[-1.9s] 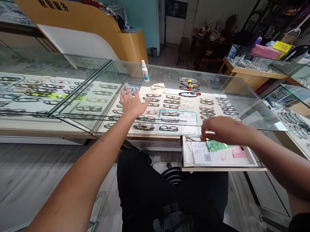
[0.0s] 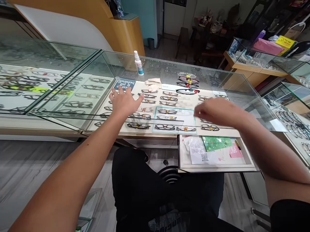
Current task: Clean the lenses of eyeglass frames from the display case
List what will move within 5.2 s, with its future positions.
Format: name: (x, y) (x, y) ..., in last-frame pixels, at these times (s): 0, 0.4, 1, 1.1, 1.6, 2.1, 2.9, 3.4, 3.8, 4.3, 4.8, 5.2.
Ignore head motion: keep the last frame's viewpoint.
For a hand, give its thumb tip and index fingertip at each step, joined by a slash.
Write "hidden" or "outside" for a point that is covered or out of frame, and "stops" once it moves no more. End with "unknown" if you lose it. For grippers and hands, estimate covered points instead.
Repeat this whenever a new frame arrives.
black oval eyeglasses with red tag: (187, 92) (185, 91) (201, 136) (203, 153) (190, 122) (184, 119) stops
black eyeglasses with red tag: (187, 85) (187, 85) (187, 85) (187, 85) (187, 85) (187, 85) (187, 85) (184, 85) (186, 85) (201, 155) (191, 113) (186, 113)
right hand: (196, 115)/(197, 120) (190, 90)/(188, 89) (205, 129)/(204, 134) (209, 145)/(209, 151) (194, 121)/(193, 122) (188, 118)/(187, 119) (189, 145)/(193, 147) (185, 92)/(186, 89) (187, 92)/(187, 88) (216, 177)/(198, 158) (188, 124)/(191, 116) (182, 118)/(185, 115)

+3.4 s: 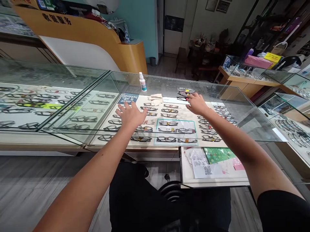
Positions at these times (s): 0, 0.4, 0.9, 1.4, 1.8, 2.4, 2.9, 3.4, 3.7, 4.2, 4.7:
black eyeglasses with red tag: (184, 99) (186, 99) (204, 168) (192, 124) (187, 124) stops
dark-rimmed eyeglasses: hidden hidden hidden hidden hidden hidden (210, 137) (210, 136) (210, 136) (210, 136) (210, 130)
right hand: (185, 105)/(186, 102) (187, 105)/(187, 101) (221, 192)/(201, 172) (190, 135)/(192, 126) (183, 129)/(186, 125) (184, 131)/(186, 126) (214, 144)/(213, 142) (213, 143)/(211, 140) (213, 143)/(210, 141) (209, 144)/(208, 139) (197, 110)/(196, 114)

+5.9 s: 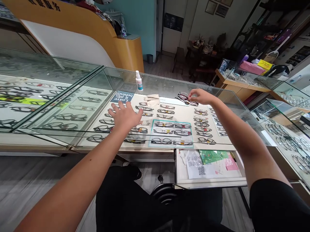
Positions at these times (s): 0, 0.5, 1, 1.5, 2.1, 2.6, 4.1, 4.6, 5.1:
bunch of two eyeglasses, purple and grey: (188, 99) (200, 163) (191, 122) (182, 117) stops
dark-rimmed eyeglasses: hidden hidden hidden hidden hidden hidden (205, 139) (194, 126) (184, 110)
right hand: (188, 99)/(188, 100) (205, 161)/(206, 166) (192, 124)/(191, 125) (184, 118)/(182, 119) (184, 115)/(183, 115) (184, 114)/(181, 114) (208, 140)/(208, 141) (193, 126)/(192, 127) (187, 110)/(185, 111)

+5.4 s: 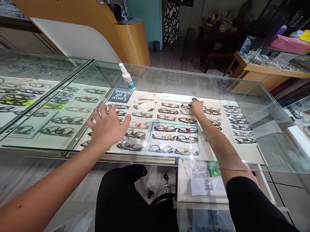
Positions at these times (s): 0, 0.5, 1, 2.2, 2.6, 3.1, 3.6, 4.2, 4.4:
left hand: (128, 113)/(116, 108) (128, 112)/(116, 107) (131, 109)/(117, 105) stops
right hand: (191, 105)/(190, 106) (192, 105)/(189, 104) (200, 115)/(199, 115) (218, 143)/(216, 144) (218, 144)/(216, 145) (212, 132)/(213, 129) (215, 134)/(215, 133) (211, 127)/(214, 124) (212, 128)/(215, 126)

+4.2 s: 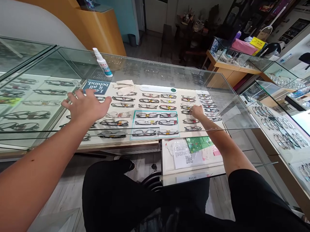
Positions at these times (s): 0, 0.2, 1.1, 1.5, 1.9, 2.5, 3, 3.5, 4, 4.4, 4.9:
glass display case door: (194, 170) (194, 170) (194, 170) (194, 170) (194, 170) (194, 170) (194, 170) (194, 170) (194, 170) (194, 170) (205, 150)
left hand: (110, 95)/(93, 93) (110, 95)/(93, 92) (108, 95)/(92, 93) (108, 95)/(91, 94) (108, 96)/(91, 94) (108, 97)/(91, 94) (107, 97)/(90, 94) (107, 98)/(90, 95) (109, 97)/(91, 94) (114, 95)/(96, 93) (131, 170)/(130, 169)
right hand: (189, 114)/(191, 111) (189, 115)/(192, 113) (190, 108)/(190, 109) (191, 108)/(190, 106) (190, 108)/(188, 107) (187, 101)/(187, 102) (187, 100)/(187, 102) (187, 98)/(187, 99) (170, 109)/(170, 105) (172, 164)/(172, 155) (189, 155)/(197, 131)

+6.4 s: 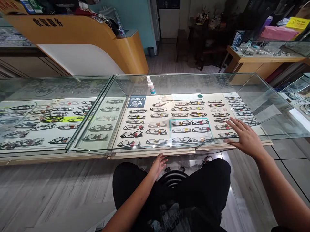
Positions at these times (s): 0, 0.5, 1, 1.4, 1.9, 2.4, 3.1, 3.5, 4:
bunch of two black eyeglasses with yellow tags: (182, 135) (182, 135) (182, 135) (182, 135) (182, 135) (183, 134) (183, 140) (187, 175) (193, 125)
white drawer with pink paper and plastic bags: (152, 155) (152, 159) (154, 174) (157, 177) (158, 171) stops
glass display case door: (147, 151) (145, 160) (146, 164) (146, 176) (148, 178) stops
left hand: (164, 152)/(163, 155) (169, 164)/(167, 172) (157, 171)/(157, 173) (155, 174)/(150, 182) (183, 148)/(181, 147) (183, 140)/(181, 137) (183, 144)/(179, 144) (182, 179)/(176, 180) (189, 128)/(185, 129)
right hand: (224, 138)/(226, 119) (224, 137)/(227, 119) (225, 135)/(226, 119) (226, 138)/(225, 119) (224, 117)/(224, 112) stops

